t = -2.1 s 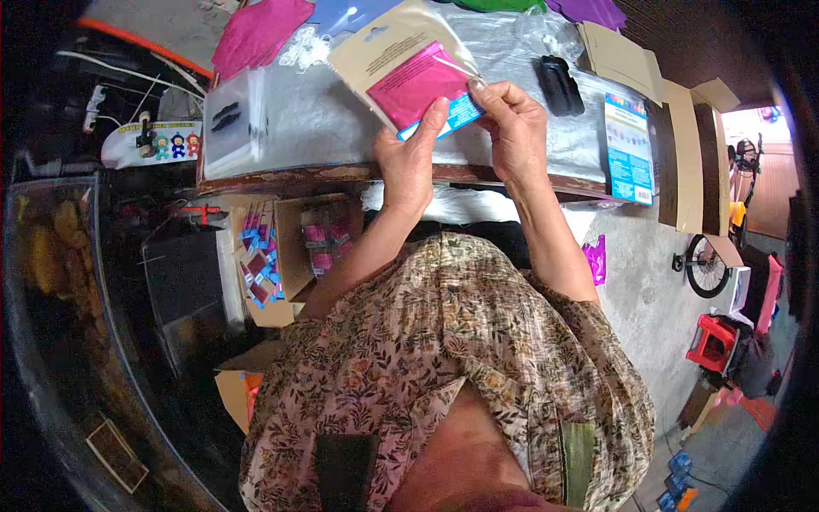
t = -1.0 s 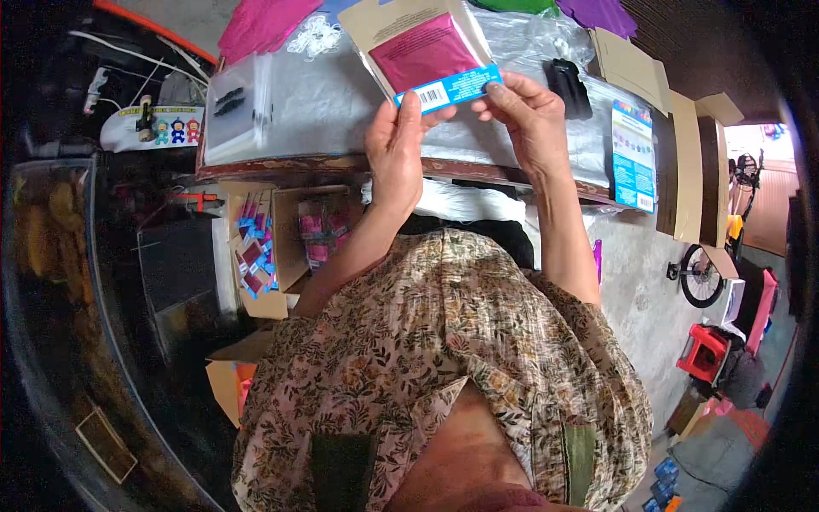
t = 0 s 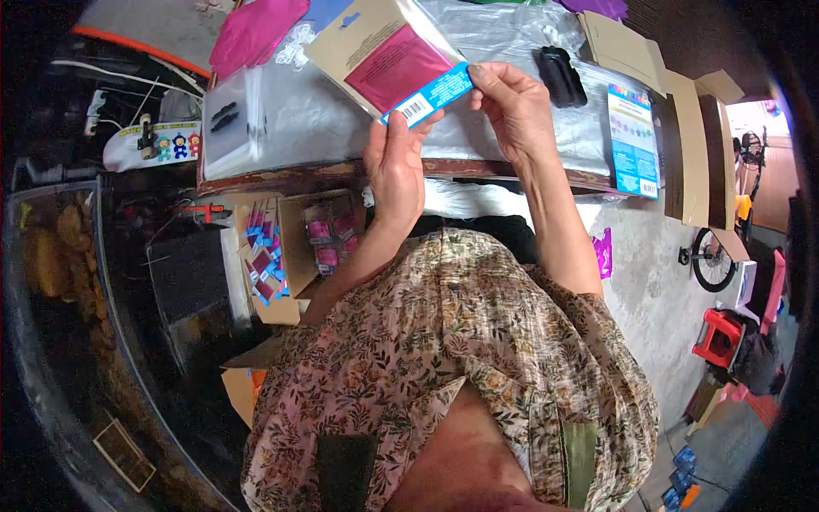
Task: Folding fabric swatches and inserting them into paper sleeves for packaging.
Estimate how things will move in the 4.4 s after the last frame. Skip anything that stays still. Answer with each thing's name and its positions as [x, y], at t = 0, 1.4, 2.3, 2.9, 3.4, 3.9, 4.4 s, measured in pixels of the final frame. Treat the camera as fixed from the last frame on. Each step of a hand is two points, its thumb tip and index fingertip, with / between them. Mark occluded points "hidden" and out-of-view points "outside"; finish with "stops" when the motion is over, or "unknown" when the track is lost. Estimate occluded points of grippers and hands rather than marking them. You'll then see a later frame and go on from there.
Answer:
bagged cardboard sleeve with pink swatch and blue label: [389, 60] [377, 63] [427, 53] [451, 73] [465, 88] [472, 92] [466, 94]
left hand: [391, 114]/[414, 104] [406, 112]/[411, 96] [357, 98]/[370, 99] [373, 76]/[379, 78] [389, 71]/[396, 68] [405, 110]/[406, 58] [407, 120]/[391, 54]
right hand: [476, 70]/[468, 69] [445, 91]/[441, 90] [489, 92]/[482, 87] [518, 101]/[511, 97] [527, 111]/[525, 107] [536, 110]/[532, 106] [537, 109]/[531, 106]

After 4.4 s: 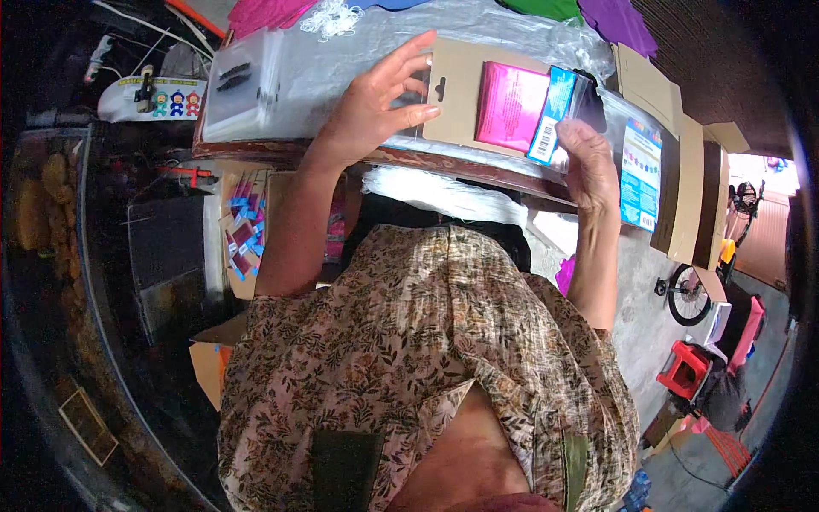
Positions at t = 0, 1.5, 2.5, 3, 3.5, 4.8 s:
bagged cardboard sleeve with pink swatch and blue label: [499, 100] [495, 108] [499, 103] [494, 108] [491, 85] [472, 86]
left hand: [437, 113]/[434, 43] [438, 112]/[442, 83] [431, 89]/[441, 91] [429, 79]/[443, 83] [493, 194]/[478, 77] [438, 39]/[462, 49]
right hand: [562, 128]/[557, 124] [555, 126]/[551, 125] [557, 123]/[553, 118] [554, 124]/[553, 120] [543, 107]/[533, 102] [536, 92]/[525, 87]

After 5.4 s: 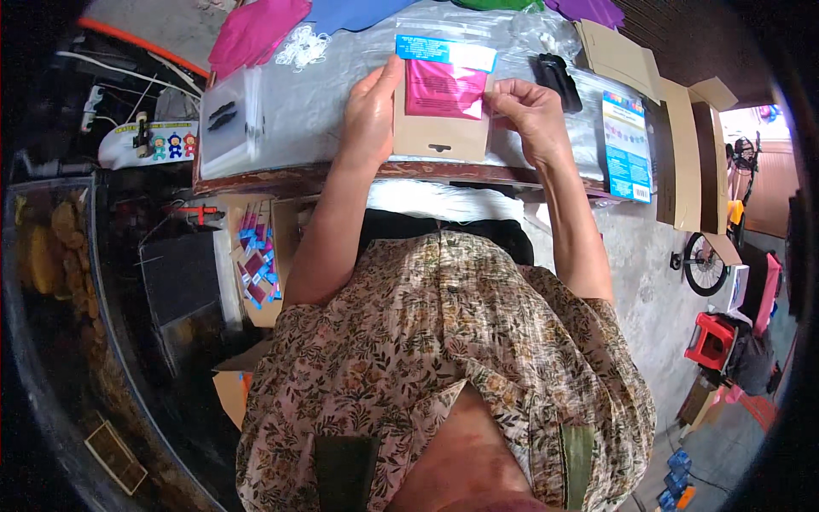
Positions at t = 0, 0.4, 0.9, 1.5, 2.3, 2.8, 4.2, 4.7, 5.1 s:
bagged cardboard sleeve with pink swatch and blue label: [443, 95] [438, 117] [405, 106] [402, 107] [400, 110] [399, 108] [423, 99] [425, 108] [423, 109]
left hand: [389, 59]/[415, 61] [400, 56]/[415, 64] [446, 67]/[436, 61] [455, 104]/[426, 90] [449, 120]/[429, 107] [446, 122]/[426, 115] [464, 123]/[452, 82] [461, 119]/[454, 81] [456, 119]/[453, 82]
right hand: [488, 96]/[485, 94] [486, 93]/[480, 96] [587, 83]/[582, 70] [575, 57]/[571, 48] [524, 131]/[525, 130] [519, 137]/[521, 135] [490, 88]/[494, 85] [474, 91]/[474, 77] [592, 79]/[587, 63]

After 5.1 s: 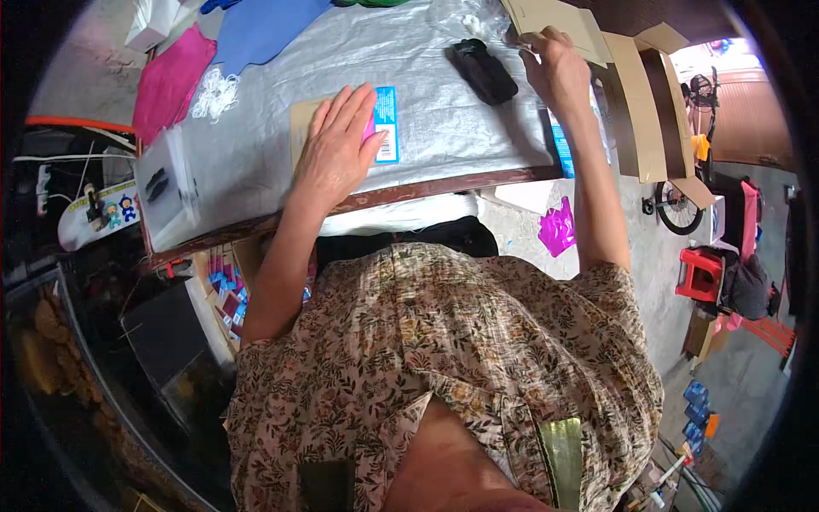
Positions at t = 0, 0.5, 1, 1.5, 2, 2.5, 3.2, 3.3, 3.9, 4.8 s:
left hand: [383, 134]/[372, 94] [382, 136]/[371, 96] [384, 136]/[376, 94] [380, 133]/[374, 92] [383, 133]/[375, 93] [384, 142]/[373, 97] [387, 142]/[372, 92] [386, 142]/[371, 92] [387, 142]/[371, 92] [368, 104]/[366, 71]
right hand: [526, 54]/[518, 38] [516, 51]/[507, 45] [601, 54]/[599, 44] [567, 117]/[566, 115] [578, 113]/[574, 109] [487, 109]/[484, 107] [482, 97]/[476, 96] [479, 98]/[474, 95] [470, 104]/[465, 105] [573, 59]/[565, 51]

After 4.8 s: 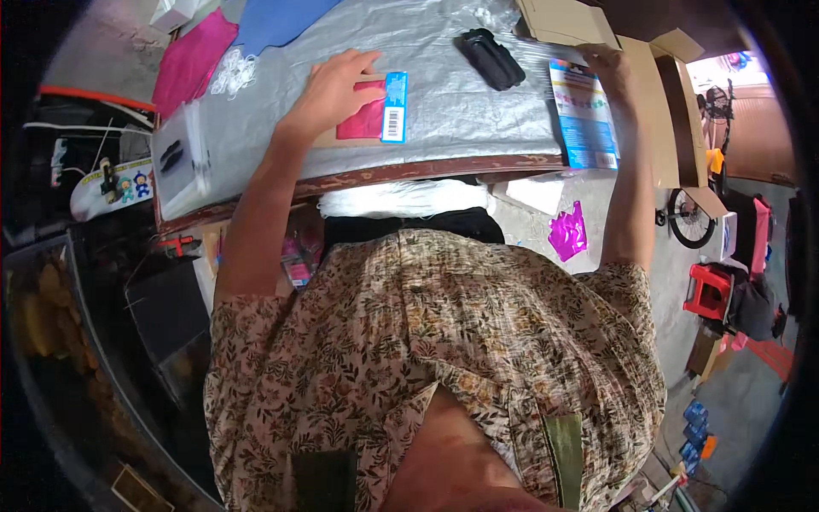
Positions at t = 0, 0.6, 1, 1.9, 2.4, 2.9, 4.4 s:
bagged cardboard sleeve with pink swatch and blue label: [358, 109] [378, 60] [434, 55] [395, 138] [397, 160] [414, 156] [397, 181]
left hand: [380, 89]/[379, 58] [372, 25]/[378, 27] [416, 20]/[431, 37] [339, 80]/[362, 75] [349, 112]/[368, 99] [352, 114]/[385, 102] [404, 126]/[413, 119]
right hand: [583, 56]/[576, 48] [500, 74]/[491, 72] [494, 44]/[487, 59] [439, 127]/[436, 127] [428, 96]/[422, 95] [434, 94]/[428, 90] [434, 95]/[434, 89]

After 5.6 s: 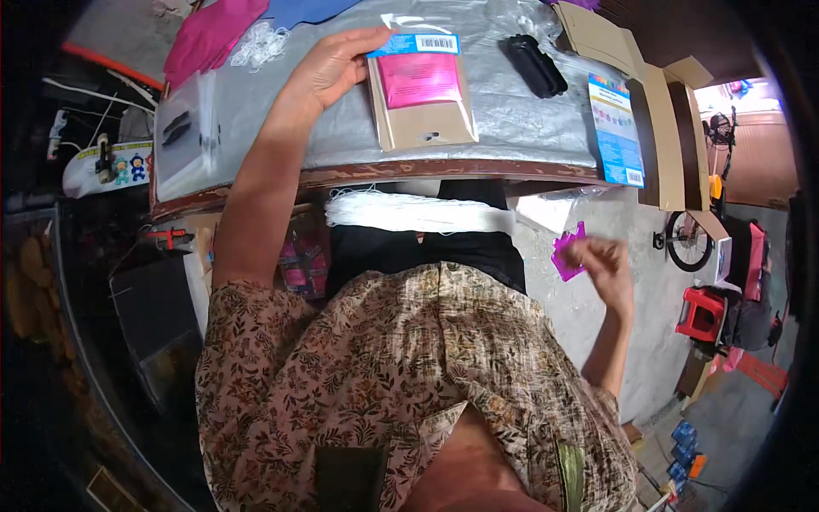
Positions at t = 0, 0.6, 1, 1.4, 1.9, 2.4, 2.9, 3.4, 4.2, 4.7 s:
bagged cardboard sleeve with pink swatch and blue label: [421, 90] [424, 91] [424, 107] [424, 108] [422, 108] [421, 83] [441, 67] [436, 77] [443, 110] [431, 128]
left hand: [381, 33]/[395, 32] [388, 40]/[397, 37] [392, 61]/[393, 53] [372, 88]/[384, 70] [364, 93]/[379, 78] [396, 33]/[385, 37] [407, 85]/[410, 65] [390, 91]/[398, 76] [405, 121]/[414, 110] [409, 72]/[420, 71]
right hand: [570, 252]/[565, 246] [472, 84]/[474, 74] [443, 69]/[436, 53] [449, 69]/[444, 65] [469, 92]/[445, 69] [479, 67]/[466, 61] [492, 65]/[483, 60] [482, 102]/[475, 95] [487, 67]/[473, 70] [468, 73]/[458, 88]

